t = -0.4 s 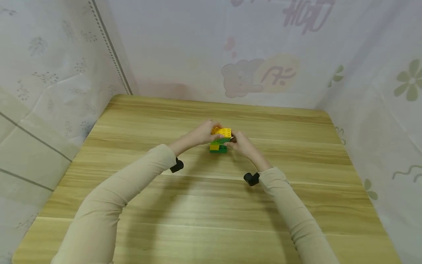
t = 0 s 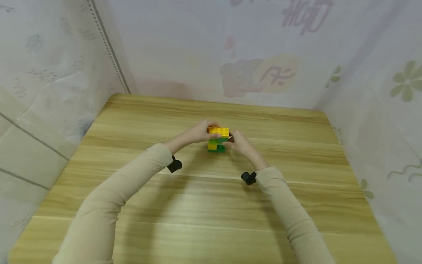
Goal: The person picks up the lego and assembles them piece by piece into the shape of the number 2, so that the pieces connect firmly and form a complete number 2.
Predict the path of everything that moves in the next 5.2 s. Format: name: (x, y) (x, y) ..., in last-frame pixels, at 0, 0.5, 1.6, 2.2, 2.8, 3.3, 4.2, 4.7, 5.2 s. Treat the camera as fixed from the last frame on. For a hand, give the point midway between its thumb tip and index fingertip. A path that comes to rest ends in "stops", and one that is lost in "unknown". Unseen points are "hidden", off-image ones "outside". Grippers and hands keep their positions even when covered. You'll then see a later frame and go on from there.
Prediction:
left hand: (215, 133) (208, 141) (206, 147) (207, 145) (206, 142) (207, 139) (207, 142) stops

